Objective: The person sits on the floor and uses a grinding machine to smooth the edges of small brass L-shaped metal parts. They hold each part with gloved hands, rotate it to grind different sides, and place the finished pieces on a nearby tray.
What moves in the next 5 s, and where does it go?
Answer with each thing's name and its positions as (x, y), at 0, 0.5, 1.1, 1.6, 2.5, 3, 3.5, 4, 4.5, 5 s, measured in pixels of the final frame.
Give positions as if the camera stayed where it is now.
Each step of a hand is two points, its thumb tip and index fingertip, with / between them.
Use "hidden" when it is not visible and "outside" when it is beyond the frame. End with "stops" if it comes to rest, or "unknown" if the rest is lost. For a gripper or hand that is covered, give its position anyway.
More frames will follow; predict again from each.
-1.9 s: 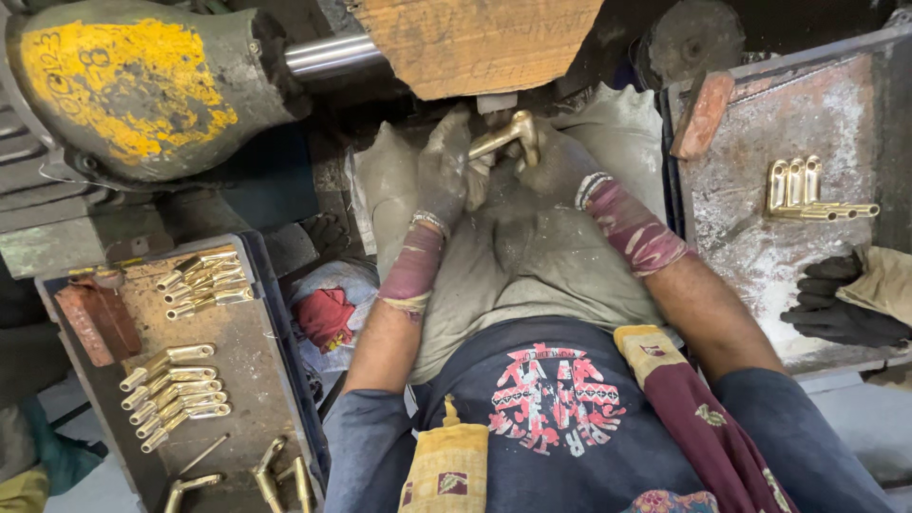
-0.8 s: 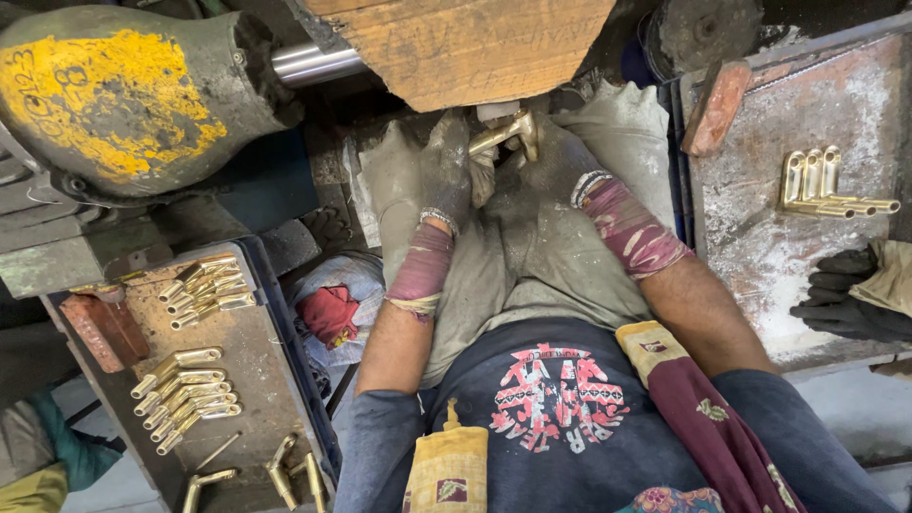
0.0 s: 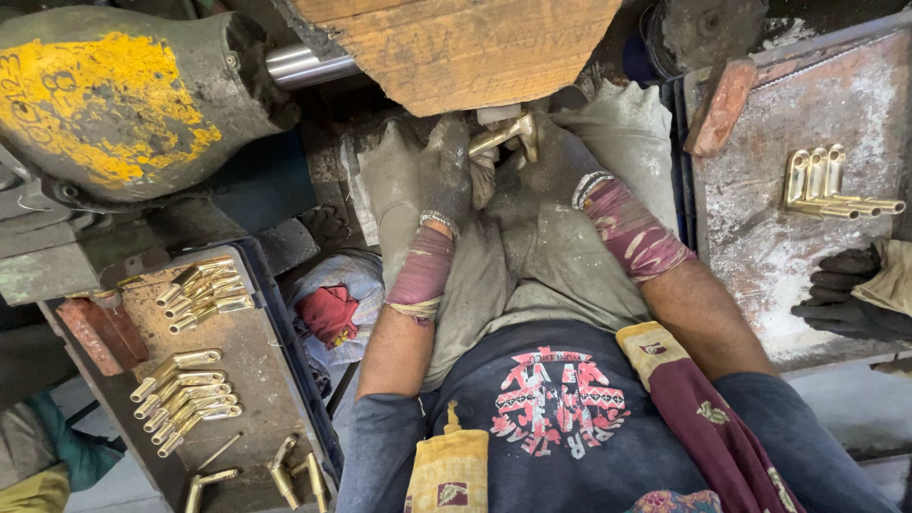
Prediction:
brass L-shaped handle: (512, 133) (511, 133) (532, 233) (523, 235) (497, 154) (497, 138) (491, 136) (496, 163) (507, 194) (506, 141)
reddish polishing compound bar: (721, 108) (721, 108) (721, 108) (721, 108) (728, 88) (527, 157) (518, 148) (688, 61) (711, 104) (711, 104)
left hand: (452, 128)/(462, 117) (452, 128)/(466, 122) (489, 273)/(474, 210) (473, 247)/(463, 206) (461, 152)/(454, 127) (463, 138)/(458, 118) (461, 133)/(458, 113) (459, 168)/(455, 140) (460, 201)/(457, 161) (458, 142)/(453, 114)
right hand: (521, 155)/(523, 134) (522, 164)/(514, 139) (534, 210)/(520, 183) (538, 227)/(531, 177) (695, 100)/(747, 67) (502, 186)/(527, 129) (495, 175)/(519, 121) (658, 66)/(701, 46) (592, 155)/(606, 116) (505, 176)/(503, 148)

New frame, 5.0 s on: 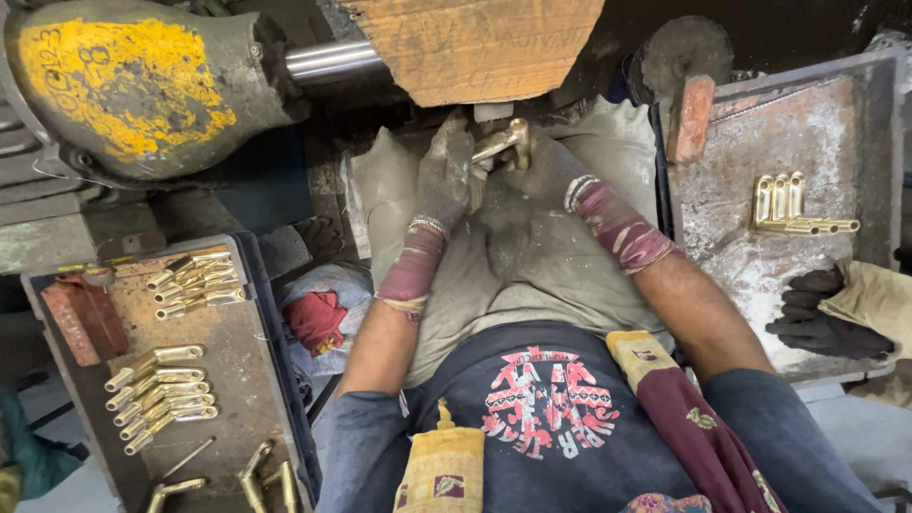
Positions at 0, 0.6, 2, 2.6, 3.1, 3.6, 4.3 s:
brass L-shaped handle: (506, 141) (504, 136) (504, 133) (507, 137) (529, 209) (529, 200) (514, 140)
left hand: (462, 138)/(458, 115) (461, 128)/(464, 124) (462, 128)/(469, 132) (462, 130)/(459, 114) (505, 227)/(484, 219) (522, 215)/(492, 197) (472, 140)/(478, 131)
right hand: (505, 173)/(503, 148) (510, 166)/(508, 150) (508, 164)/(508, 145) (511, 168)/(514, 143) (534, 196)/(525, 169) (529, 189)/(524, 153) (507, 169)/(506, 140)

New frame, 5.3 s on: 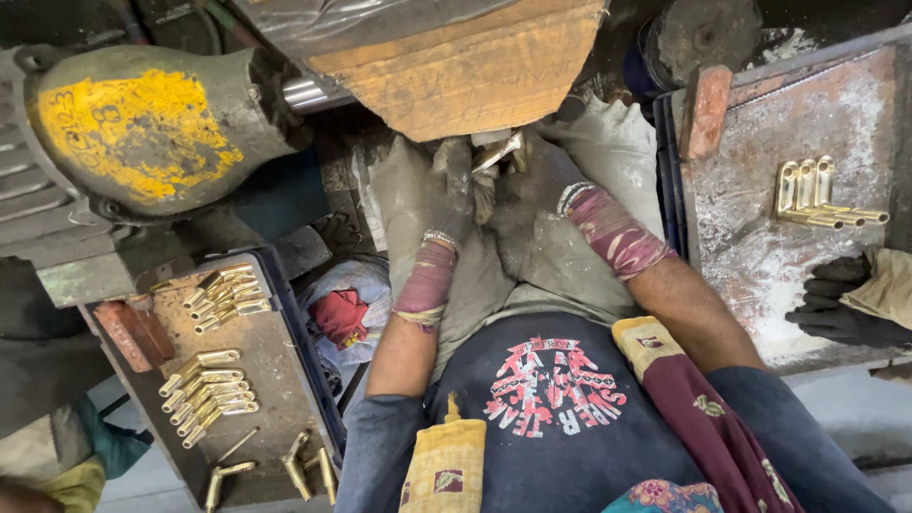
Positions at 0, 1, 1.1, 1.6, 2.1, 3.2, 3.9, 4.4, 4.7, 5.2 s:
brass L-shaped handle: (504, 150) (512, 250) (512, 238) (504, 157) (506, 148) (501, 146) (517, 240) (504, 192) (500, 155) (500, 150)
left hand: (461, 153)/(466, 140) (508, 278)/(486, 266) (505, 266)/(481, 261) (468, 170)/(458, 141) (457, 147)/(464, 139) (454, 144)/(461, 135) (511, 267)/(479, 269) (490, 211)/(473, 202) (488, 177)/(472, 158) (456, 142)/(460, 140)
right hand: (508, 179)/(512, 132) (509, 218)/(501, 187) (508, 217)/(504, 185) (504, 186)/(510, 151) (503, 181)/(511, 125) (501, 178)/(511, 138) (519, 204)/(505, 177) (511, 194)/(498, 172) (496, 170)/(487, 153) (499, 176)/(509, 150)

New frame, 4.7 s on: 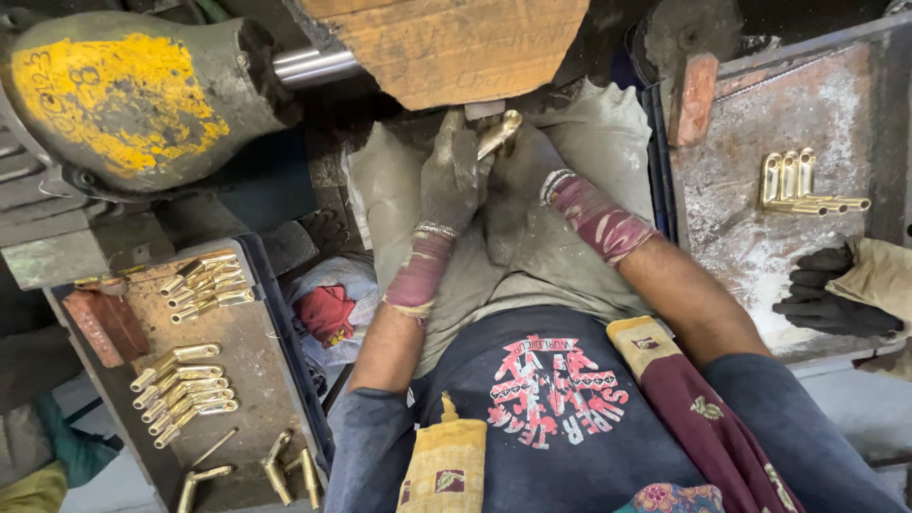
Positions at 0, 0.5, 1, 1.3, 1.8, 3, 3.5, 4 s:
brass L-shaped handle: (499, 134) (498, 130) (500, 131) (505, 128) (503, 180) (497, 218) (479, 193) (488, 235)
left hand: (488, 154)/(472, 134) (455, 119)/(459, 120) (452, 116)/(458, 117) (456, 124)/(460, 117) (449, 149)/(457, 129) (433, 225)/(428, 202) (498, 249)/(474, 213) (485, 274)/(472, 233)
right hand: (494, 151)/(485, 134) (496, 158)/(507, 132) (499, 155)/(497, 141) (503, 161)/(501, 143) (506, 216)/(518, 186) (491, 257)/(493, 236) (500, 264)/(483, 221) (512, 200)/(495, 200)

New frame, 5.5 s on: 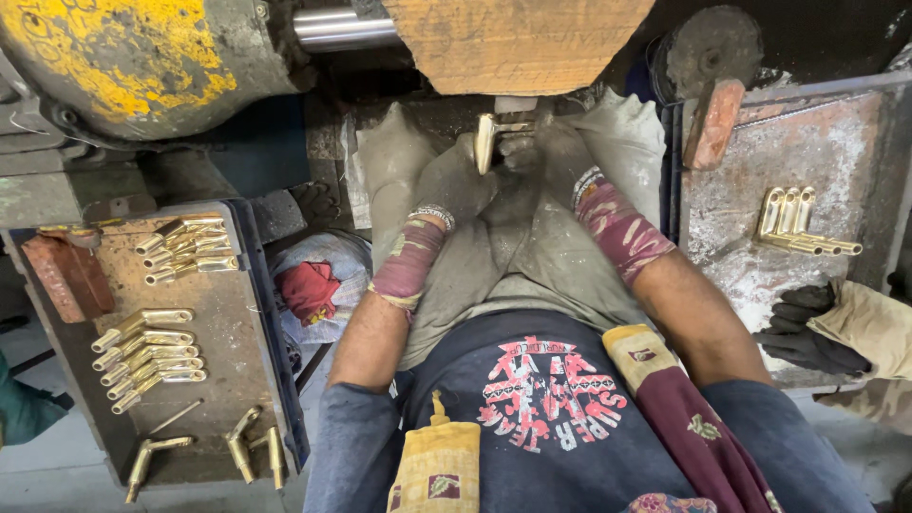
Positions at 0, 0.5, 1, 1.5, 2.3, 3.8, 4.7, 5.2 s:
brass L-shaped handle: (489, 138) (490, 138) (487, 133) (485, 136) (520, 210) (506, 141) (502, 128) (503, 129)
left hand: (493, 176)/(478, 148) (497, 174)/(479, 143) (497, 171)/(476, 142) (496, 172)/(477, 141) (486, 186)/(498, 169) (503, 174)/(496, 156) (502, 163)/(496, 145) (502, 166)/(494, 147)
right hand: (546, 153)/(535, 145) (532, 142)/(526, 140) (540, 114)/(521, 123) (533, 119)/(510, 130) (551, 260)/(547, 208) (557, 152)/(538, 134) (555, 127)/(533, 131) (553, 131)/(542, 139)

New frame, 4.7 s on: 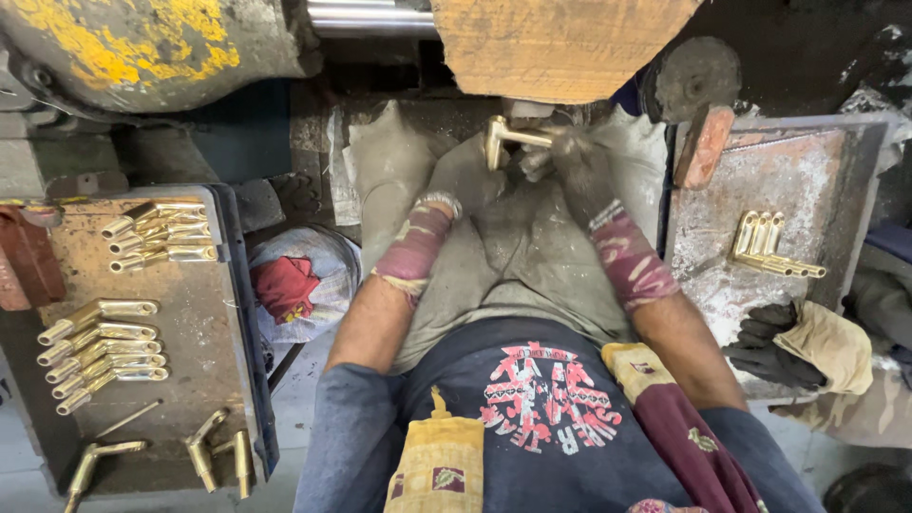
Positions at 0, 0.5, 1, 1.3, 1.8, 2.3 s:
brass L-shaped handle: (507, 137) (507, 137) (491, 151) (527, 230) (526, 234) (523, 225)
left hand: (503, 172)/(499, 152) (503, 174)/(496, 155) (491, 193)/(491, 178) (508, 201)/(519, 190) (522, 202)/(534, 198) (535, 199)/(538, 191)
right hand: (562, 141)/(538, 143) (557, 144)/(544, 151) (543, 156)/(526, 163) (531, 292)/(540, 252) (519, 299)/(539, 258) (519, 290)/(536, 251)

